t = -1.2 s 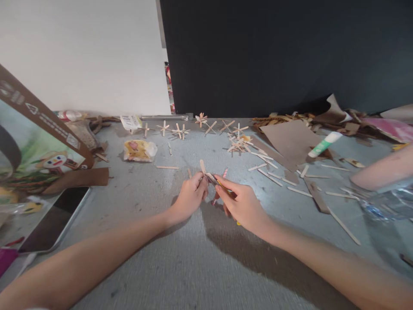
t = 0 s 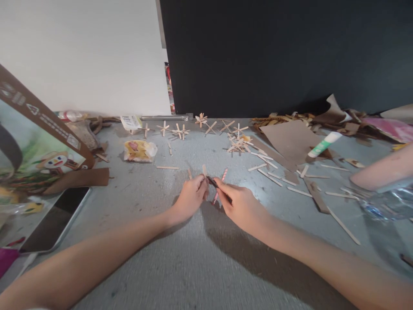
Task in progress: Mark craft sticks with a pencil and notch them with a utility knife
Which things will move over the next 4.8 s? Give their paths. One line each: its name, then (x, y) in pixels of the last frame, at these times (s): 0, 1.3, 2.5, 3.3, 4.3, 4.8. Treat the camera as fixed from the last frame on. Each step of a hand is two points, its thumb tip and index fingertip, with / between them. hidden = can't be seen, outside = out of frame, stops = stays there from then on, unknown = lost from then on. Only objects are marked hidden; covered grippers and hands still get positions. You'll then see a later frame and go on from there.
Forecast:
yellow and black utility knife: (223, 193) (226, 186) (226, 187) (226, 188) (237, 181) (232, 185)
wooden craft stick: (205, 175) (206, 173) (204, 174) (204, 175) (206, 177) (211, 182)
left hand: (207, 181)/(204, 192) (210, 177)/(210, 188) (208, 176)/(209, 189) (210, 177)/(206, 192) (210, 180)/(212, 190) (214, 186)/(213, 199)
right hand: (220, 192)/(210, 182) (221, 183)/(218, 189) (220, 182)/(217, 188) (220, 183)/(217, 186) (228, 181)/(230, 180) (220, 182)/(220, 185)

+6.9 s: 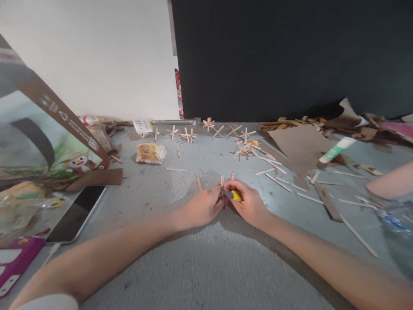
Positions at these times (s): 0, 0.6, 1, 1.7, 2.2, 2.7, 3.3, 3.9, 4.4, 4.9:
wooden craft stick: (222, 186) (224, 185) (226, 184) (224, 181) (228, 183) (224, 186) (220, 176) (222, 179) (224, 182) (225, 184)
left hand: (224, 199)/(225, 200) (223, 197)/(224, 204) (222, 199)/(224, 204) (222, 195)/(222, 201) (222, 196)/(224, 203) (222, 187)/(218, 199) (220, 186)/(221, 192) (220, 190)/(222, 194) (221, 197)/(225, 187) (222, 197)/(226, 189)
right hand: (230, 196)/(225, 192) (228, 192)/(228, 192) (228, 192)/(229, 191) (228, 189)/(229, 189) (229, 188)/(234, 173) (228, 188)/(234, 184) (231, 194)/(219, 181) (228, 192)/(221, 186) (227, 191)/(225, 189) (231, 199)/(226, 194)

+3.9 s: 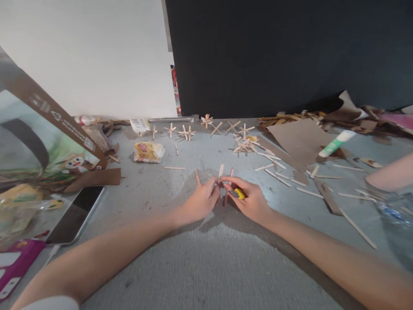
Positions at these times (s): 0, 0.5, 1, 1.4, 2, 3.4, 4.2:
left hand: (219, 187)/(221, 191) (220, 194)/(223, 183) (220, 194)/(225, 186) (220, 190)/(223, 183) (219, 190)/(223, 182) (223, 195)/(226, 186) (222, 197)/(226, 185)
right hand: (227, 189)/(220, 183) (226, 188)/(224, 186) (230, 195)/(224, 190) (232, 190)/(220, 178) (229, 193)/(220, 183) (228, 191)/(226, 186) (229, 194)/(225, 189)

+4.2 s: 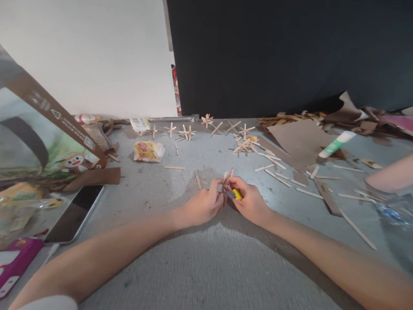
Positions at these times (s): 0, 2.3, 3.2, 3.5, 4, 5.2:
yellow and black utility knife: (236, 195) (245, 189) (233, 189) (232, 192) (234, 193) (238, 205)
wooden craft stick: (224, 182) (225, 187) (212, 174) (213, 175) (216, 176) (217, 178)
left hand: (222, 197)/(227, 186) (215, 167)/(217, 157) (218, 180)/(213, 178) (220, 181)/(215, 181) (218, 182)/(215, 184) (216, 178)/(213, 188)
right hand: (229, 194)/(226, 189) (230, 184)/(232, 186) (224, 182)/(230, 193) (221, 187)/(224, 194) (223, 189)/(226, 197) (220, 186)/(223, 191)

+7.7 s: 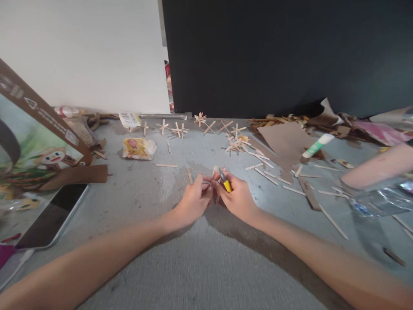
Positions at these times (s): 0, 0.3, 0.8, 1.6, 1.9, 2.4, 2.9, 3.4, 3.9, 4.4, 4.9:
yellow and black utility knife: (226, 183) (227, 186) (229, 188) (231, 189) (235, 181) (238, 175) (231, 181) (226, 186) (222, 187) stops
wooden craft stick: (213, 177) (212, 174) (213, 174) (207, 171) (214, 172) (217, 178) (204, 174) (201, 169) (202, 170) (204, 171) (206, 172)
left hand: (213, 187)/(213, 187) (215, 185)/(211, 184) (217, 183)/(212, 184) (212, 176)/(206, 180) (216, 180)/(210, 184) (219, 183)/(214, 188) (216, 181)/(212, 182) (210, 179)/(204, 179) (208, 182)/(205, 173) (206, 185)/(207, 173) (205, 185)/(207, 176)
right hand: (212, 181)/(216, 186) (215, 182)/(215, 185) (216, 182)/(216, 184) (217, 183)/(218, 184) (218, 176)/(223, 175) (221, 172)/(224, 179) (215, 179)/(216, 187) (217, 183)/(220, 188) (217, 185)/(220, 196) (217, 186)/(217, 195) (216, 189)/(210, 193)

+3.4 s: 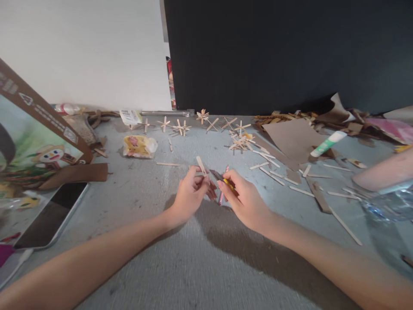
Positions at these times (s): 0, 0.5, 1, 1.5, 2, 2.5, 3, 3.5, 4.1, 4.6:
yellow and black utility knife: (229, 186) (225, 187) (225, 187) (225, 190) (227, 207) (238, 182) (241, 177) (239, 179) (236, 184) (236, 186)
wooden craft stick: (203, 168) (205, 169) (206, 170) (208, 171) (203, 170) (214, 169) (222, 176) (221, 175) (219, 179) (216, 177)
left hand: (212, 179)/(206, 179) (210, 182)/(208, 172) (208, 185)/(209, 172) (208, 185)/(210, 176) (209, 181)/(206, 174) (215, 180)/(213, 183) (221, 187)/(217, 191) (221, 184)/(217, 189) (215, 178)/(209, 184) (210, 173)/(206, 179)
right hand: (220, 184)/(224, 188) (220, 186)/(223, 197) (220, 186)/(220, 195) (218, 189)/(212, 193) (212, 187)/(213, 197) (216, 179)/(220, 179) (222, 172)/(226, 180) (220, 173)/(226, 181) (217, 178)/(225, 185) (218, 177)/(225, 186)

